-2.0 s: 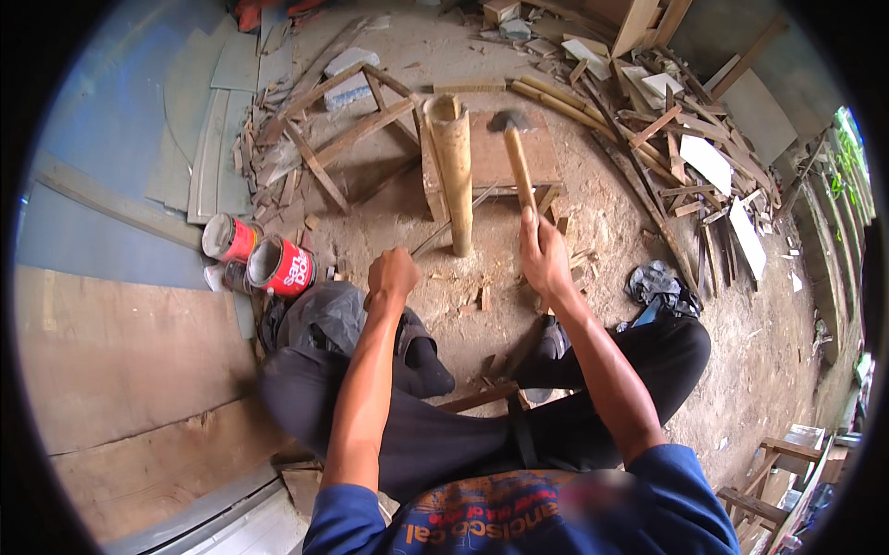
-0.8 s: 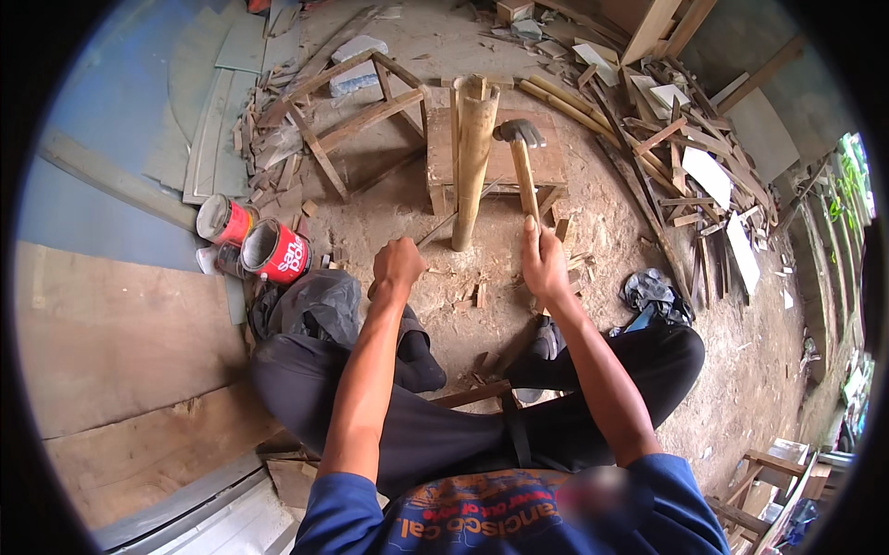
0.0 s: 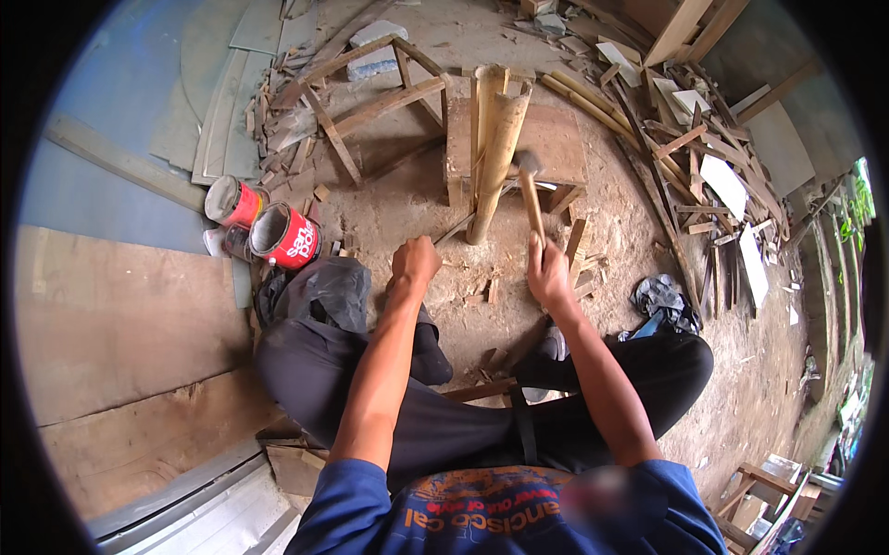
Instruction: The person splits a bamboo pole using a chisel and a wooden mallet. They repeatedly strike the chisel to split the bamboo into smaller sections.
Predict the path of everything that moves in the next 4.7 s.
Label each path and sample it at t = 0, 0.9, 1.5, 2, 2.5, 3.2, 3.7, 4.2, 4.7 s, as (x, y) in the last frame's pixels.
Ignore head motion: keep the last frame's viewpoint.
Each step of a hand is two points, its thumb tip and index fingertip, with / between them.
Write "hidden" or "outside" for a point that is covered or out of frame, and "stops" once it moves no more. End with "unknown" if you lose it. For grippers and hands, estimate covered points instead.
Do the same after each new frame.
wooden-handled hammer: (532, 203) (518, 249) (515, 274) stops
long machete blade: (460, 225) (448, 229) (460, 231) (475, 259) (481, 260) (459, 252) (470, 263) (477, 266) (476, 277)
split bamboo half: (481, 139) (435, 155) (452, 143) (490, 160) (462, 173) (392, 211) (391, 216) stops
split bamboo half: (497, 164) (457, 163) (475, 157) (517, 166) (491, 179) (429, 178) (401, 186) (414, 183) (414, 183)
left hand: (426, 255)/(426, 252) (418, 262)/(415, 256) (445, 270)/(437, 268) (478, 267)/(474, 273) (480, 245)/(457, 235) (395, 187)/(380, 165) (394, 194)/(380, 186) (385, 190)/(371, 190) (374, 190)/(363, 189)
right hand: (532, 237)/(533, 263) (527, 267)/(532, 288) (519, 290)/(533, 291) (459, 327)/(460, 319) (478, 321)/(492, 305) (470, 305)/(483, 311) (491, 298)/(493, 297) (489, 306)/(493, 299) (489, 309)/(493, 307)

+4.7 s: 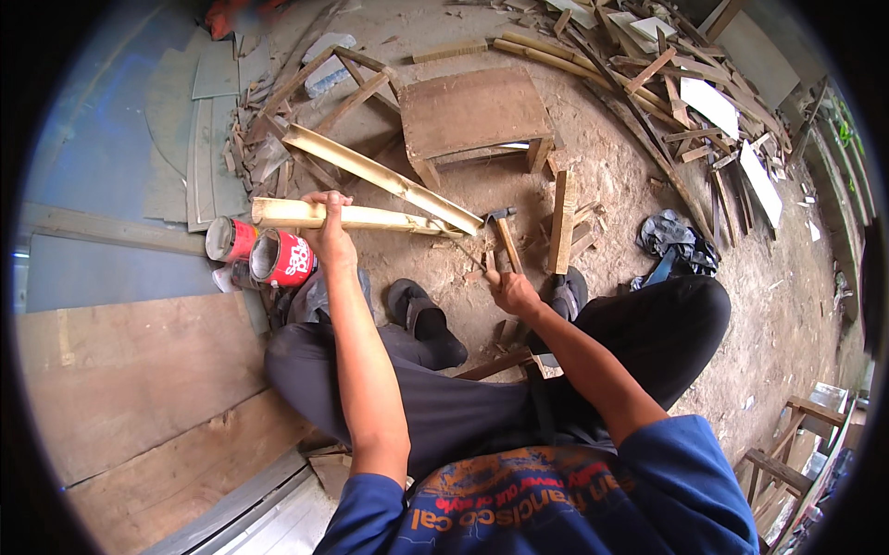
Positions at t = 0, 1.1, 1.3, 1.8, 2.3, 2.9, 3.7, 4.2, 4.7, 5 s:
long machete blade: (469, 254) (474, 254) (472, 256) (472, 254) (473, 255) (474, 253) (321, 163) (304, 203) (308, 219) (299, 228)
split bamboo half: (361, 218) (333, 233) (331, 233) (338, 231) (341, 232) (338, 248) (347, 236) (357, 239) (357, 244) (356, 247)
left hand: (334, 195)/(325, 198) (247, 243)/(256, 227) (257, 230)/(261, 218) (287, 212)/(285, 211) (266, 227)/(284, 207) (255, 248)/(296, 224) (326, 223)/(336, 213) (335, 232)/(345, 217) (318, 247)/(343, 215) (311, 255)/(344, 217)
right hand: (489, 283)/(493, 279) (495, 285)/(503, 280) (494, 287)/(503, 282) (496, 286)/(505, 281) (497, 285)/(506, 280) (504, 283)/(508, 279) (398, 294)/(404, 269) (389, 307)/(393, 278) (386, 314)/(390, 279) (383, 320)/(386, 294)

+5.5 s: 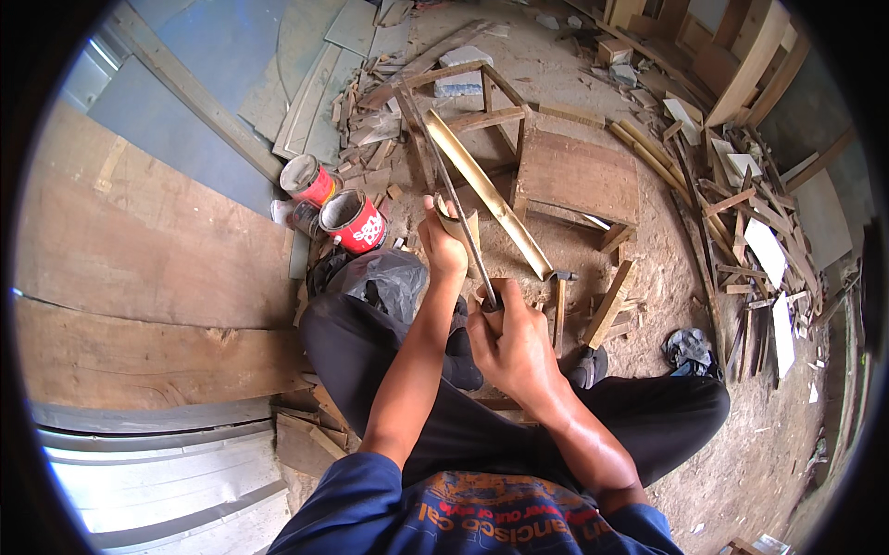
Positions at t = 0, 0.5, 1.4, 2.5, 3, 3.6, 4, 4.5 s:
long machete blade: (454, 198) (455, 191) (471, 180) (480, 170) (476, 166) (470, 195) (466, 200) (465, 203)
split bamboo half: (465, 241) (466, 241) (470, 222) (477, 216) (471, 213) (469, 231) (465, 223) (471, 218)
left hand: (428, 204)/(459, 213) (424, 197)/(461, 215) (443, 190)/(469, 209) (389, 51)/(385, 24) (518, 43)/(515, 34) (455, 105)/(447, 125) (440, 127)/(440, 146) (432, 154)/(436, 140)
right hand: (476, 313)/(490, 295) (483, 307)/(495, 291) (490, 310)/(510, 287) (493, 275)/(514, 262) (494, 260)/(513, 255) (507, 283)/(519, 272) (500, 276)/(513, 270) (497, 279)/(510, 276)

